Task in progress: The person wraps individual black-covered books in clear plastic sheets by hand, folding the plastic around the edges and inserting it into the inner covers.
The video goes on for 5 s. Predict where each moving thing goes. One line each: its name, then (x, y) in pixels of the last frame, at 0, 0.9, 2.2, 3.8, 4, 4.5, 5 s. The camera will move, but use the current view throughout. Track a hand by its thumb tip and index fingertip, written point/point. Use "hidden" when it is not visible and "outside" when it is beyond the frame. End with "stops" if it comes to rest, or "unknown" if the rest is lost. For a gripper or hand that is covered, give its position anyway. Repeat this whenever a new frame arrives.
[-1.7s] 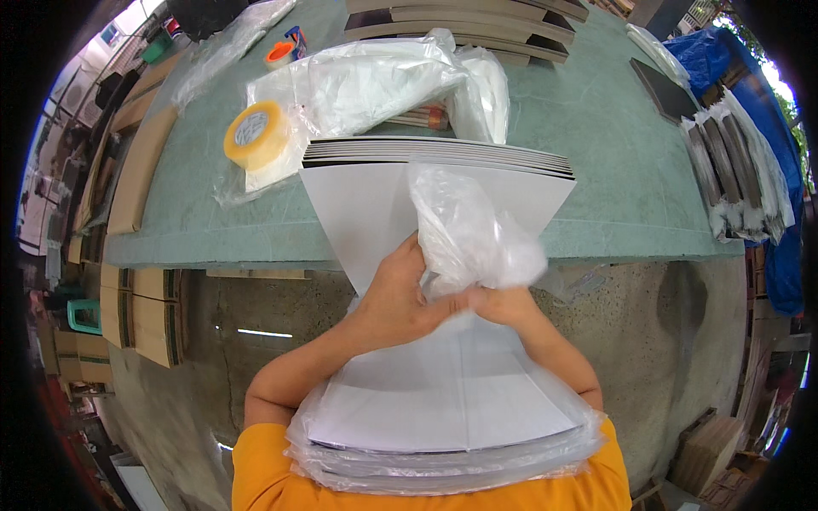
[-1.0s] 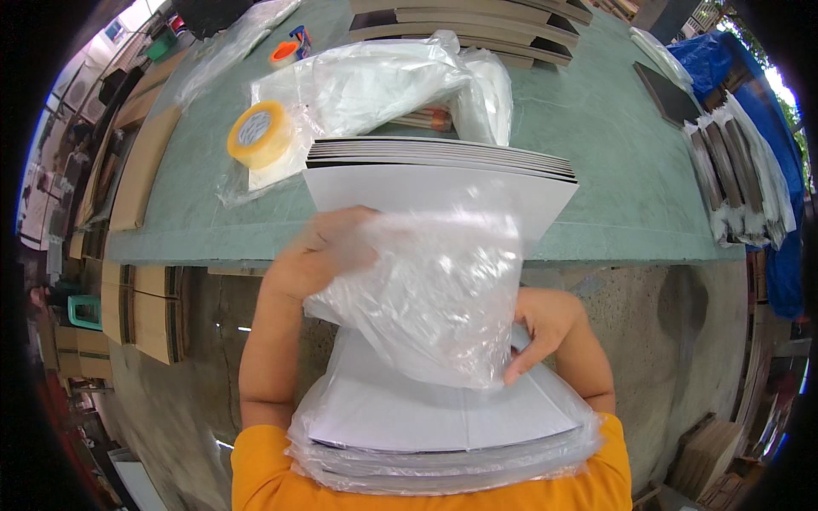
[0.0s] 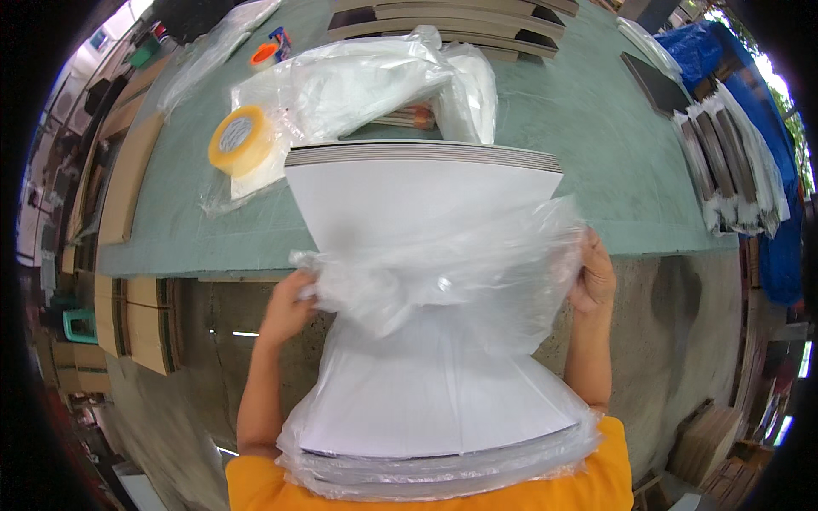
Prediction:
clear plastic bag: (454, 275) (333, 265) (467, 302) (418, 372) (432, 379) (431, 400) (431, 400)
clear plastic bag: hidden hidden hidden (291, 386) (292, 337) (395, 313) (419, 315)
thin black and white book cover: (422, 204) (422, 204) (422, 204) (418, 372) (433, 379) (431, 400) (431, 400)
left hand: (309, 295)/(316, 279) (267, 232)/(251, 207) (366, 376)/(365, 366) (322, 404)/(343, 395) (405, 343)/(415, 335) (418, 274)/(398, 178) (410, 277)/(387, 280)
right hand: (580, 242)/(568, 234) (494, 311)/(494, 297) (546, 289)/(542, 275) (584, 382)/(549, 395) (453, 351)/(443, 328) (443, 326)/(429, 304) (482, 287)/(469, 282)

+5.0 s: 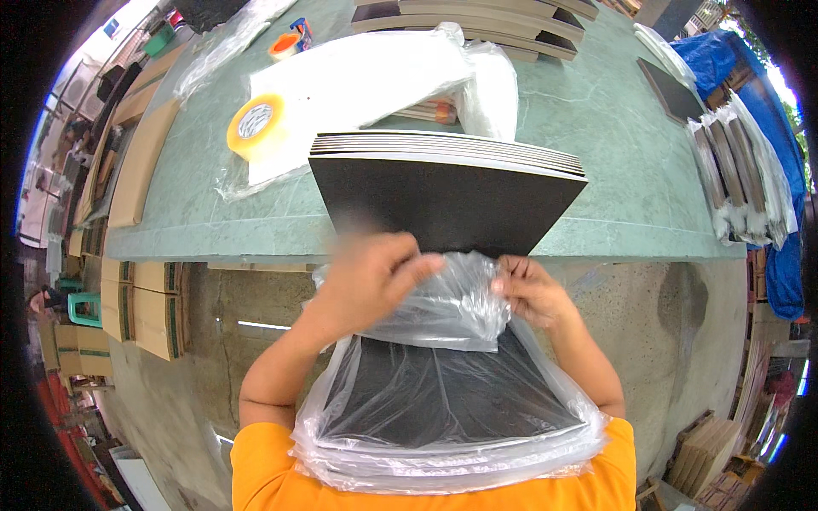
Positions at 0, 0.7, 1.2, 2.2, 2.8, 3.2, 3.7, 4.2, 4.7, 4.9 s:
clear plastic bag: (435, 307) (382, 284) (392, 258) (481, 298) (443, 269) (362, 246) (457, 252) (463, 334) (444, 344) (441, 333)
clear plastic bag: hidden hidden hidden hidden hidden hidden (267, 194) (316, 271) (311, 284) (300, 282)
thin black and white book cover: (445, 208) (445, 208) (445, 208) (445, 208) (445, 208) (445, 208) (457, 217) (462, 339) (444, 344) (441, 332)
left hand: (428, 268)/(405, 271) (249, 251)/(253, 251) (303, 224)/(297, 222) (408, 279)/(415, 286) (372, 332)/(369, 324) (255, 217)/(251, 200) (278, 249)/(304, 201) (295, 338)/(315, 319) (352, 296)/(352, 290) (329, 349)/(342, 337)
right hand: (498, 282)/(485, 276) (515, 284)/(511, 286) (548, 249)/(539, 277) (595, 343)/(558, 347) (550, 303)/(547, 288) (560, 261)/(551, 225) (599, 256)/(599, 220) (578, 318)/(566, 302) (505, 284)/(506, 281) (548, 317)/(529, 321)

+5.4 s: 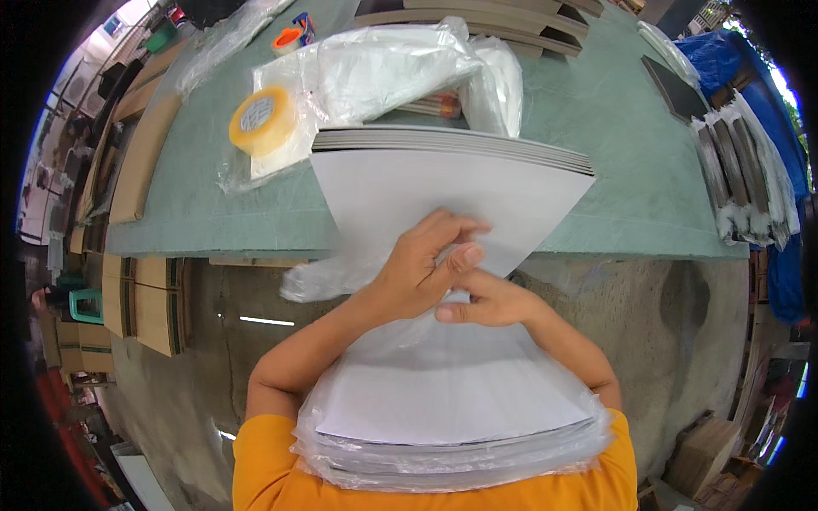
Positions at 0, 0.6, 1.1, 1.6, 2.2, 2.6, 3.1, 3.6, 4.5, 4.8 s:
clear plastic bag: (326, 278) (457, 299) (466, 253) (445, 246) (409, 266) (489, 265) (468, 316) (401, 227) (454, 365) (449, 360)
thin black and white book cover: (447, 198) (447, 198) (447, 198) (447, 198) (447, 198) (447, 198) (447, 198) (428, 229) (454, 365) (448, 359)
left hand: (470, 258)/(469, 236) (432, 271)/(427, 247) (409, 287)/(408, 260) (399, 204)/(382, 195) (417, 298)/(404, 264) (436, 267)/(449, 267) (401, 368)/(406, 353) (263, 189)/(271, 153) (357, 297)/(365, 287) (380, 362)/(395, 352)
right hand: (443, 312)/(435, 290) (539, 216)/(531, 191) (546, 237)/(533, 217) (514, 277)/(518, 278) (527, 295)/(524, 279) (528, 299)/(507, 293) (521, 355)/(530, 332) (585, 252)/(576, 202) (507, 285)/(506, 282) (535, 353)/(509, 354)

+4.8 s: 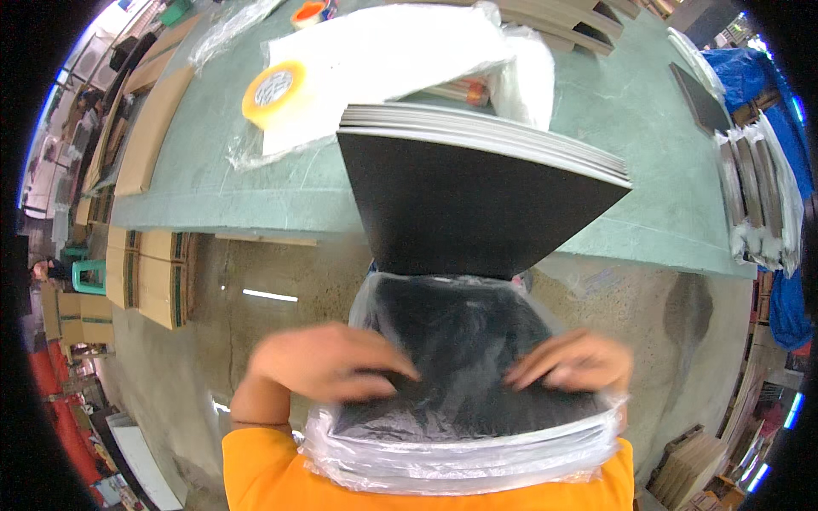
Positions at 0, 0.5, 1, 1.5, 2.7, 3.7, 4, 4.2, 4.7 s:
clear plastic bag: (460, 358) (460, 353) (447, 340) (448, 341) (478, 386) stops
clear plastic bag: hidden hidden (516, 74) (516, 43) (431, 250) (454, 239) (451, 260) (401, 232) (422, 245)
thin black and white book cover: (460, 358) (459, 353) (446, 340) (447, 341) (478, 386) stops
left hand: (389, 357)/(405, 346) (515, 203)/(523, 191) (500, 67)/(503, 56) (502, 30)/(488, 22) (372, 199)/(370, 191) (484, 270)/(474, 259) (357, 195)/(347, 206) (461, 261)/(449, 257) (478, 288)/(461, 269)
right hand: (548, 357)/(521, 356) (480, 299)/(471, 290) (479, 301)/(471, 290) (476, 300)/(470, 289) (497, 269)/(487, 260) (549, 248)/(537, 259) (552, 268)/(539, 269) (580, 245)/(560, 264) (491, 257)/(487, 260)

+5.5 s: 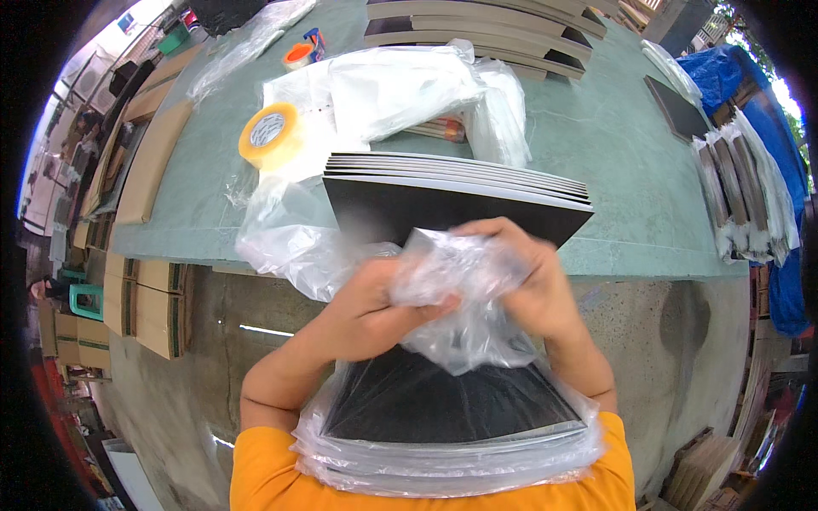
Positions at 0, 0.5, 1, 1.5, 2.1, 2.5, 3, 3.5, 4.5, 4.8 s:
clear plastic bag: (454, 294) (425, 343) (465, 278) (438, 280) (442, 377) (440, 390) (448, 322) (446, 384) (442, 403) (442, 403)
clear plastic bag: hidden hidden hidden hidden hidden hidden hidden (302, 305) (470, 281) (450, 285)
thin black and white book cover: (454, 215) (454, 215) (454, 215) (440, 264) (443, 377) (440, 385) (448, 323) (446, 384) (442, 403) (442, 403)
left hand: (448, 305)/(457, 290) (369, 363)/(388, 363) (340, 311)/(339, 298) (315, 240)/(342, 208) (363, 305)/(366, 302) (354, 347)/(357, 334) (349, 306)/(336, 299) (415, 316)/(420, 306) (428, 314)/(433, 252) (408, 289)/(414, 251)
right hand: (494, 290)/(485, 241) (510, 389)/(495, 380) (582, 261)/(583, 240) (611, 284)/(611, 256) (521, 315)/(515, 312) (537, 353)/(533, 356) (518, 289)/(521, 294) (468, 335)/(468, 320) (465, 327)/(469, 291) (480, 320)/(487, 305)

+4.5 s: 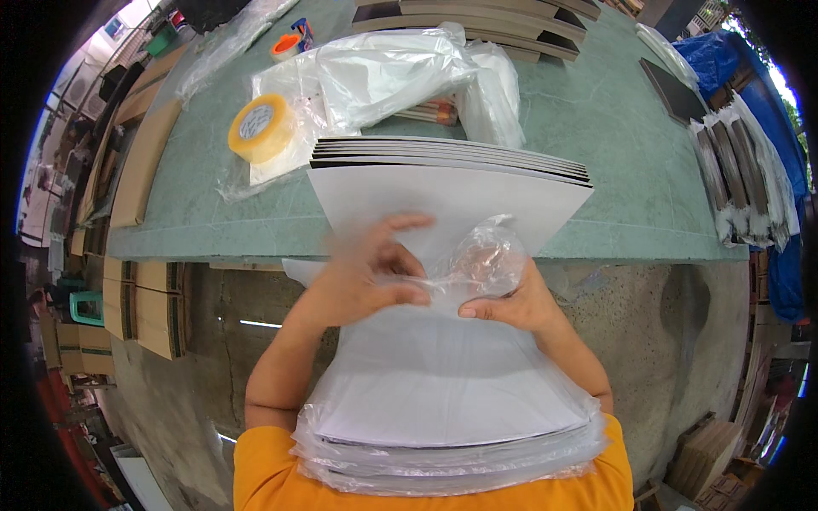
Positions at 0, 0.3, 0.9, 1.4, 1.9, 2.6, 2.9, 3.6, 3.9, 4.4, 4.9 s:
clear plastic bag: (467, 266) (446, 271) (407, 268) (434, 267) (444, 230) (470, 301) (480, 279) (441, 311) (456, 329) (438, 366) (448, 359)
thin black and white book cover: (447, 208) (447, 208) (447, 208) (447, 208) (447, 208) (447, 208) (447, 208) (442, 307) (457, 329) (439, 366) (447, 359)
left hand: (424, 301)/(427, 238) (402, 277)/(407, 237) (351, 256)/(339, 259) (349, 263)/(344, 264) (445, 285)/(443, 275) (392, 359)/(392, 351) (369, 351)/(353, 337) (294, 305)/(302, 280) (358, 301)/(364, 292) (403, 375)/(415, 359) (457, 52)/(439, 48)
right hand: (463, 314)/(466, 277) (478, 306)/(484, 291) (532, 249)/(525, 283) (524, 228)/(515, 246) (466, 295)/(464, 244) (523, 323)/(519, 300) (587, 220)/(593, 211) (595, 301)/(588, 288) (506, 295)/(503, 293) (481, 383)/(449, 373) (450, 321)/(440, 308)

